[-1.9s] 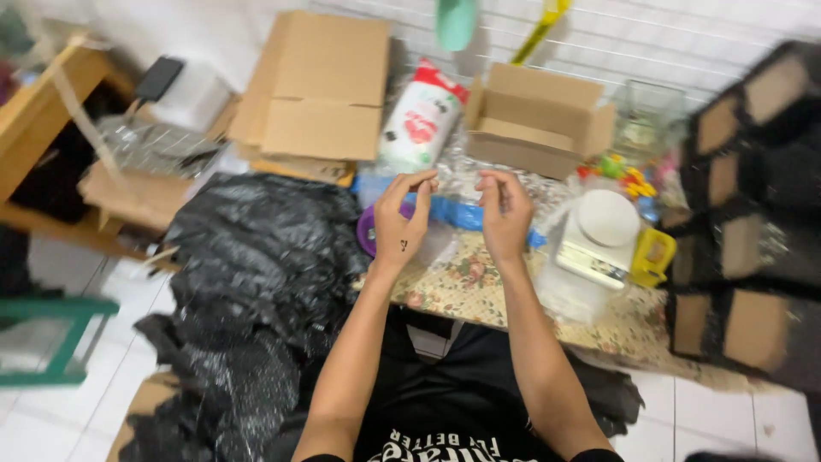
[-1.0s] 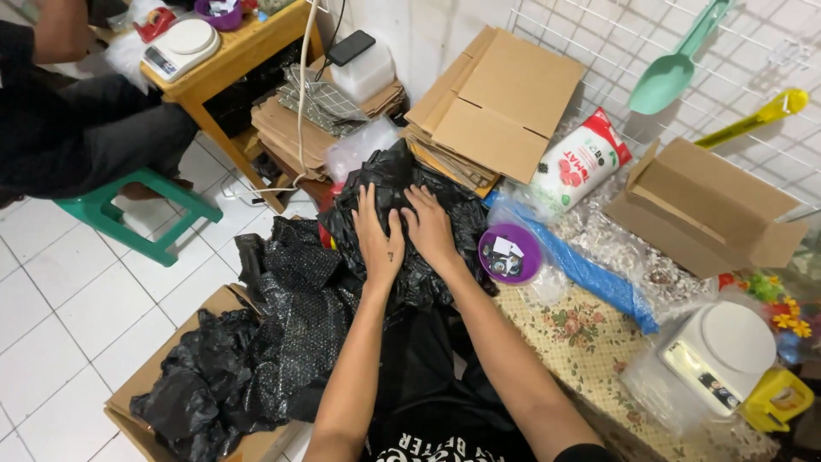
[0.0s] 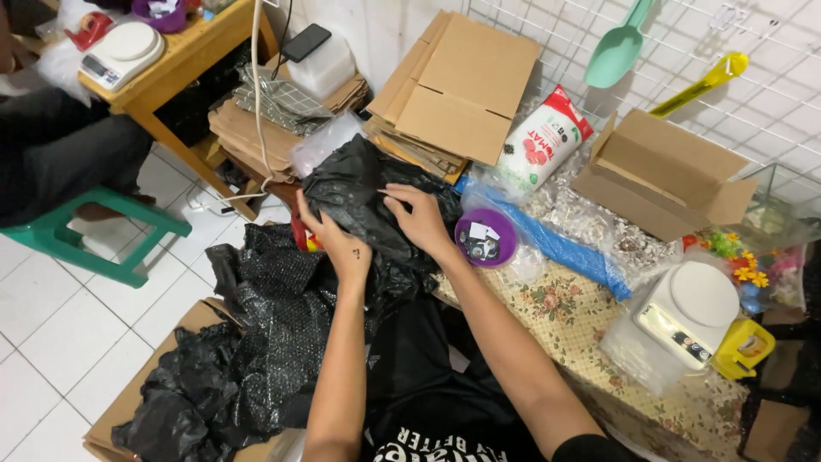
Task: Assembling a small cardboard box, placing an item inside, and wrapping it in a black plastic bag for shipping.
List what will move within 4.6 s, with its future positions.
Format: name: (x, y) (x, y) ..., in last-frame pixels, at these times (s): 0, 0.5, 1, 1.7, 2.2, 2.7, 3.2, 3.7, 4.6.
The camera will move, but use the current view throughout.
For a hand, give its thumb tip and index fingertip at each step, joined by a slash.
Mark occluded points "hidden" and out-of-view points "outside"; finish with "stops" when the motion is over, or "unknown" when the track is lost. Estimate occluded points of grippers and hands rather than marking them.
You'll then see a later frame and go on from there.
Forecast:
black plastic bag: (355, 193) (470, 140) (580, 183) (625, 219) (630, 248) (655, 274) (631, 271) (600, 248) (592, 243)
left hand: (343, 210)/(329, 191) (354, 206)/(343, 180) (433, 192)/(435, 184) (561, 204)/(575, 185) (621, 241)/(623, 232) (635, 250)/(648, 231) (657, 271)/(650, 223) (562, 196)/(568, 201) (590, 228)/(588, 195)
right hand: (387, 197)/(381, 187) (486, 157)/(488, 147) (570, 186)/(583, 174) (662, 242)/(680, 234) (633, 257)/(653, 233) (689, 255)/(718, 243) (654, 234)/(676, 224) (629, 237)/(651, 211) (611, 243)/(626, 208)

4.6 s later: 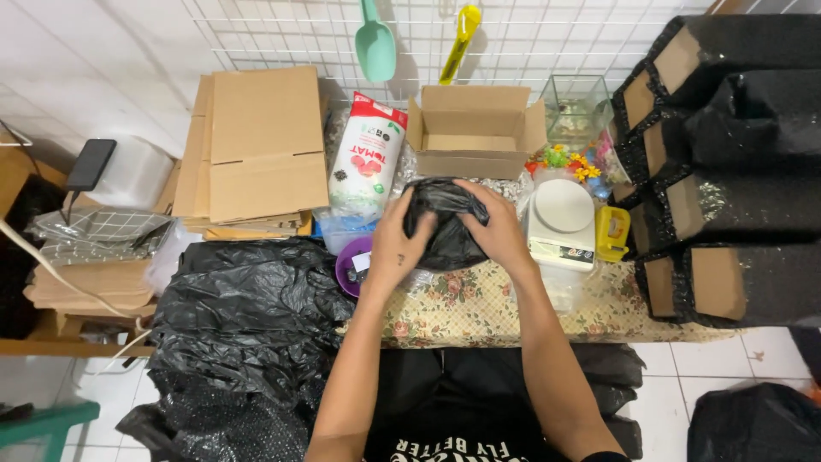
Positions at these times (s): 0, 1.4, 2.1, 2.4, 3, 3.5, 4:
black plastic bag: (445, 225) (397, 169) (452, 206) (464, 231) (464, 214) stops
small clear packet of pebbles: hidden (452, 210) (550, 180) (463, 194) (452, 200) (465, 210) (467, 211)
left hand: (434, 215)/(419, 185) (359, 192)/(327, 165) (409, 210)/(422, 204) (456, 222)/(448, 194) (435, 209)/(444, 179) (446, 201)/(448, 192) (463, 225)/(459, 203)
right hand: (462, 214)/(454, 180) (441, 230)/(435, 199) (533, 190)/(549, 181) (446, 207)/(457, 187) (449, 206)/(441, 197) (479, 209)/(494, 188) (519, 193)/(516, 184)

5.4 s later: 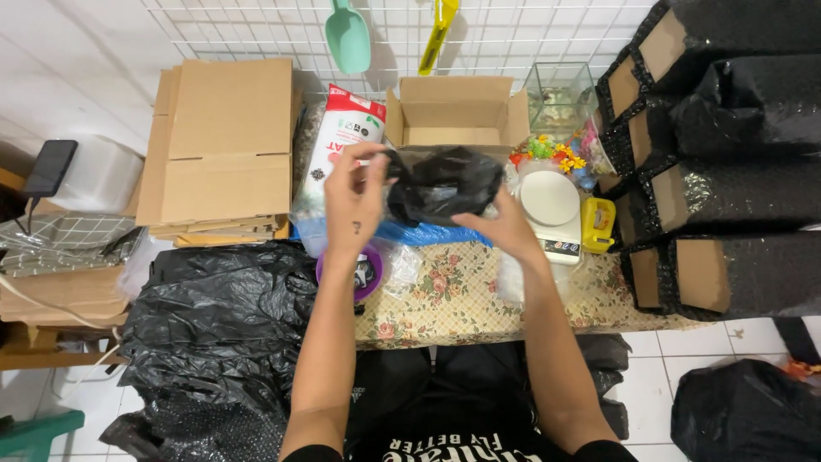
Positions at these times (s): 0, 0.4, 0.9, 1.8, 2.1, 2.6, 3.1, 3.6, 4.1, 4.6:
black plastic bag: (443, 186) (441, 175) (469, 164) (447, 153) (441, 154) (444, 149) (437, 155) (427, 150) (436, 164) (431, 192)
left hand: (385, 158)/(389, 148) (410, 186)/(363, 157) (453, 198)/(414, 170) (416, 179)/(409, 180) (414, 177)/(403, 180) (432, 167)/(406, 172) (416, 167)/(397, 169) (448, 182)/(428, 174) (439, 177)/(435, 183) (447, 169)/(412, 155)
right hand: (454, 223)/(467, 178) (472, 177)/(474, 156) (498, 166)/(492, 148) (483, 177)/(500, 159) (494, 171)/(499, 155) (484, 174)/(486, 161) (491, 166)/(499, 149) (453, 190)/(466, 154) (463, 183)/(457, 171) (454, 198)/(447, 196)

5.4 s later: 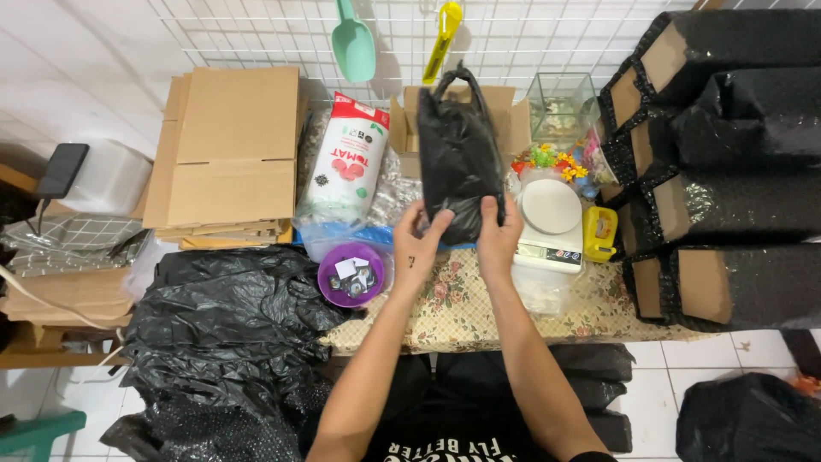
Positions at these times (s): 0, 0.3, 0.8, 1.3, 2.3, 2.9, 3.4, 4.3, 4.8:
black plastic bag: (458, 164) (435, 171) (466, 155) (442, 170) (447, 180) (452, 207) (470, 227) (453, 219) (456, 223)
left hand: (453, 214)/(440, 200) (416, 193)/(435, 207) (441, 211)/(437, 198) (448, 216)/(445, 216) (459, 201)/(450, 217) (464, 205)/(449, 165) (459, 232)/(475, 204) (457, 205)/(426, 188) (459, 216)/(446, 194)
right hand: (490, 191)/(483, 196) (466, 199)/(460, 184) (488, 192)/(488, 182) (467, 203)/(474, 195) (451, 224)/(442, 206) (473, 228)/(465, 202) (499, 204)/(479, 195) (470, 216)/(467, 193) (466, 215)/(470, 201)

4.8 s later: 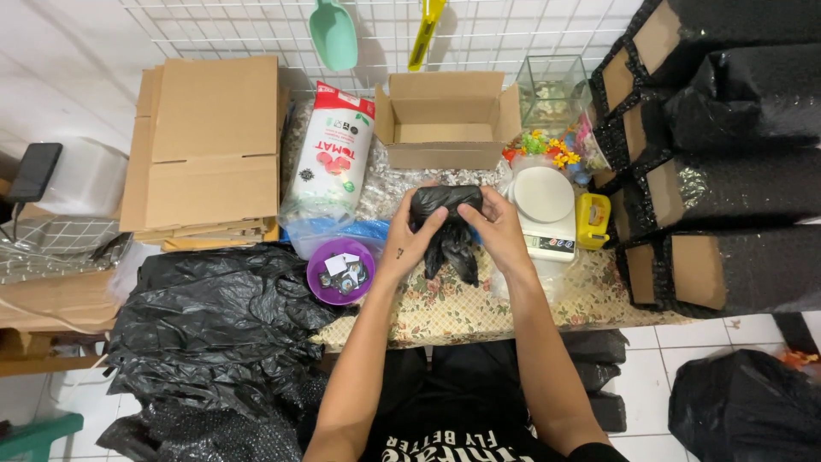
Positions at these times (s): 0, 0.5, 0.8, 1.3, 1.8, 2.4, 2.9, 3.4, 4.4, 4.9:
black plastic bag: (446, 214) (447, 214) (440, 207) (436, 195) (440, 209) (436, 214) (437, 223) (457, 204) (527, 190) (445, 181)
small open cardboard box: (445, 121) (445, 121) (445, 121) (445, 121) (445, 121) (445, 121) (445, 121) (445, 121) (444, 127) (462, 189)
left hand: (449, 207)/(435, 184) (443, 203)/(435, 182) (429, 199)/(422, 181) (428, 220)/(404, 172) (426, 208)/(425, 199) (428, 211)/(423, 209) (413, 208)/(414, 203) (452, 226)/(442, 200) (443, 168)/(445, 160) (452, 233)/(453, 221)
right hand: (457, 206)/(461, 190) (454, 203)/(457, 188) (448, 200)/(451, 180) (448, 219)/(454, 176) (457, 204)/(455, 193) (456, 205)/(464, 188) (430, 243)/(436, 215) (458, 203)/(464, 191) (528, 198)/(541, 173) (458, 189)/(450, 167)

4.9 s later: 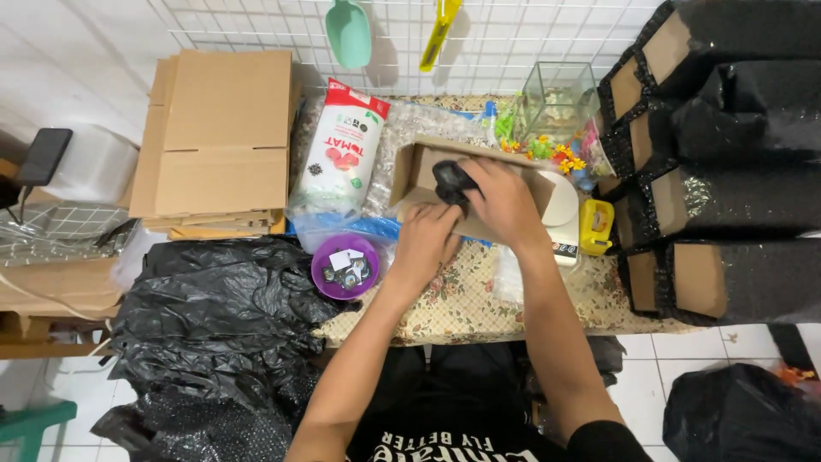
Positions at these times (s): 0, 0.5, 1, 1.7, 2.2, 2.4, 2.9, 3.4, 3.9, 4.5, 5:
small open cardboard box: (470, 190) (464, 184) (464, 184) (468, 172) (470, 153) stops
small dark logo sticker: hidden hidden hidden hidden hidden hidden hidden (388, 207) (437, 196) (453, 198) (468, 205)
left hand: (458, 233)/(459, 221) (455, 182)/(462, 170) (447, 175)/(444, 169) (456, 179)/(452, 183) (355, 175)/(367, 159) (320, 198)/(334, 187) (314, 211)/(334, 203) (383, 206)/(378, 190) (430, 191)/(419, 175) (453, 200)/(444, 180) (466, 202)/(460, 181)
right hand: (466, 190)/(459, 167) (465, 191)/(464, 173) (458, 176)/(460, 171) (465, 177)/(461, 163) (385, 241)/(378, 235) (352, 273)/(352, 268) (355, 258)/(356, 259) (389, 218)/(392, 200) (449, 194)/(462, 166) (465, 192)/(479, 156) (476, 194)/(490, 150)

